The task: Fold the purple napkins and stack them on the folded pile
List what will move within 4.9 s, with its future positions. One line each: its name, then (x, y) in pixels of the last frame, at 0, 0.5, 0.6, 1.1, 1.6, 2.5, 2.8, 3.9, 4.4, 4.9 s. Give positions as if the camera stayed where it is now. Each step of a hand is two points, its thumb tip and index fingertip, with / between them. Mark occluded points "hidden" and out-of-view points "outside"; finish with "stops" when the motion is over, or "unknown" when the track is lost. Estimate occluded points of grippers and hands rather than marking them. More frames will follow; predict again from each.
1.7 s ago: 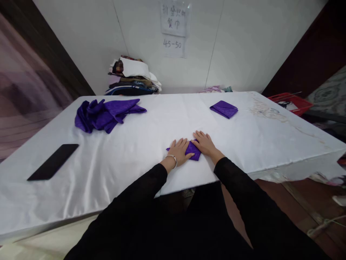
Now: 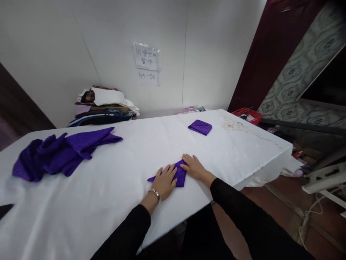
purple napkin: (177, 174) (176, 174) (176, 174) (174, 175) (172, 175) (172, 176) (173, 176) (146, 181) (153, 177) (150, 182)
left hand: (176, 179)/(178, 169) (171, 176)/(175, 169) (171, 177)/(174, 170) (168, 180)/(170, 171) (165, 178)/(157, 167) (161, 175)/(161, 170) (164, 172)/(166, 173) (136, 179)/(136, 177) (155, 179)/(152, 168) (154, 180)/(152, 169)
right hand: (181, 165)/(181, 157) (181, 167)/(179, 161) (180, 168)/(178, 161) (179, 169)/(178, 160) (179, 170)/(178, 160) (179, 170)/(178, 160) (180, 170)/(179, 160) (152, 172)/(150, 164) (154, 170)/(153, 160) (144, 174)/(146, 161)

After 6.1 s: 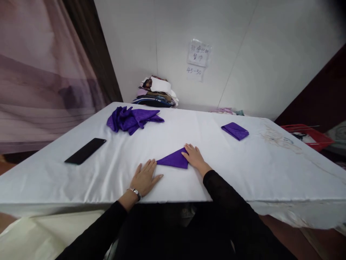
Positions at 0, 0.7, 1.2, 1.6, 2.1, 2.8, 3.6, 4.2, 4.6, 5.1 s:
purple napkin: (176, 159) (179, 159) (180, 165) (184, 167) (185, 164) (185, 163) (182, 165) (183, 163) (182, 163) (179, 160)
left hand: (160, 175)/(158, 163) (169, 161)/(170, 161) (177, 169)/(177, 164) (177, 170)/(177, 170) (177, 170)/(177, 171) (177, 170)/(177, 171) (176, 170)/(176, 171) (176, 170)/(176, 171) (176, 168)/(175, 169) (176, 157)/(172, 156)
right hand: (183, 152)/(184, 146) (189, 155)/(192, 147) (182, 160)/(181, 150) (181, 152)/(182, 145) (182, 146)/(183, 141) unknown

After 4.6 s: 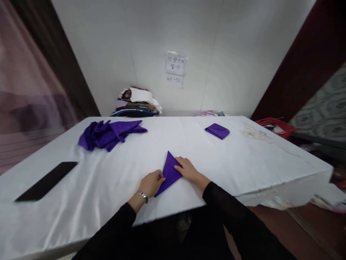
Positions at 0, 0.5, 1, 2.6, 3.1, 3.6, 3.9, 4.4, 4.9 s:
purple napkin: (170, 172) (166, 169) (165, 172) (201, 147) (206, 139) (209, 134) stops
left hand: (164, 178)/(163, 180) (163, 167)/(159, 167) (170, 163)/(169, 166) (190, 156)/(192, 157) (193, 165)/(195, 167) stops
right hand: (175, 166)/(174, 158) (172, 171)/(173, 159) (173, 172)/(174, 158) (207, 145)/(207, 143) unknown

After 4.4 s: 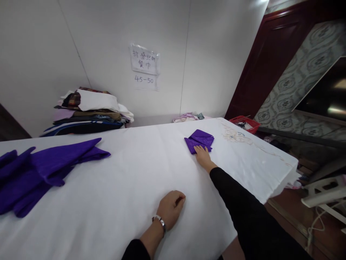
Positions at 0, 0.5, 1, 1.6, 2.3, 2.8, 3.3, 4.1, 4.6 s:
purple napkin: (57, 160) (57, 160) (57, 160) (57, 160) (57, 160) (57, 160) (60, 167) (54, 168) (116, 204)
left hand: (182, 199)/(185, 201) (182, 199)/(185, 201) (182, 198)/(185, 200) (148, 197)/(152, 197) (62, 215)/(68, 207) (51, 206)/(55, 201) (73, 188)/(64, 181) (61, 190)/(49, 180) (141, 212)/(152, 202)
right hand: (197, 153)/(194, 148) (196, 152)/(195, 147) (197, 155)/(197, 148) (159, 194)/(152, 192) (156, 200)/(152, 203) (159, 201)/(153, 197) (160, 202)/(155, 197) (157, 200)/(149, 198) (152, 209)/(150, 184)

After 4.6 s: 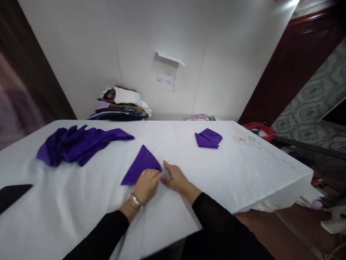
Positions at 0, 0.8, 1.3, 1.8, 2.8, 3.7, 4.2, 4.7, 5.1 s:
purple napkin: (141, 166) (177, 167) (159, 169) (161, 174) (155, 171) (158, 166) (167, 181) (179, 174) (175, 137)
left hand: (156, 178)/(164, 173) (163, 176)/(164, 177) (145, 165)/(155, 173) (152, 169)/(154, 173) (126, 164)/(123, 163) (121, 167)/(120, 173) (181, 195)/(181, 176) (150, 170)/(150, 174) (123, 149)/(125, 144)
right hand: (163, 180)/(163, 161) (181, 162)/(177, 166) (171, 169)/(168, 166) (171, 170)/(172, 161) (180, 162)/(180, 167) (198, 157)/(198, 157) (197, 159)/(198, 161) (207, 138)/(210, 140) (230, 130)/(233, 133)

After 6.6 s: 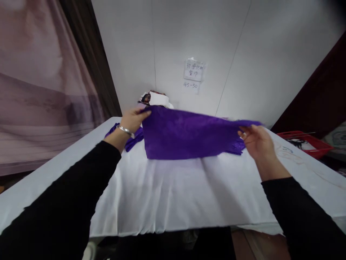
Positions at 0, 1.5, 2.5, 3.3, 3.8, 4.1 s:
purple napkin: (189, 135) (188, 176) (186, 173) stops
right hand: (248, 129)/(251, 132) (226, 163)/(227, 164) (202, 181)/(197, 173) (190, 198)/(189, 184) (215, 193)/(215, 181) (203, 195)/(201, 182)

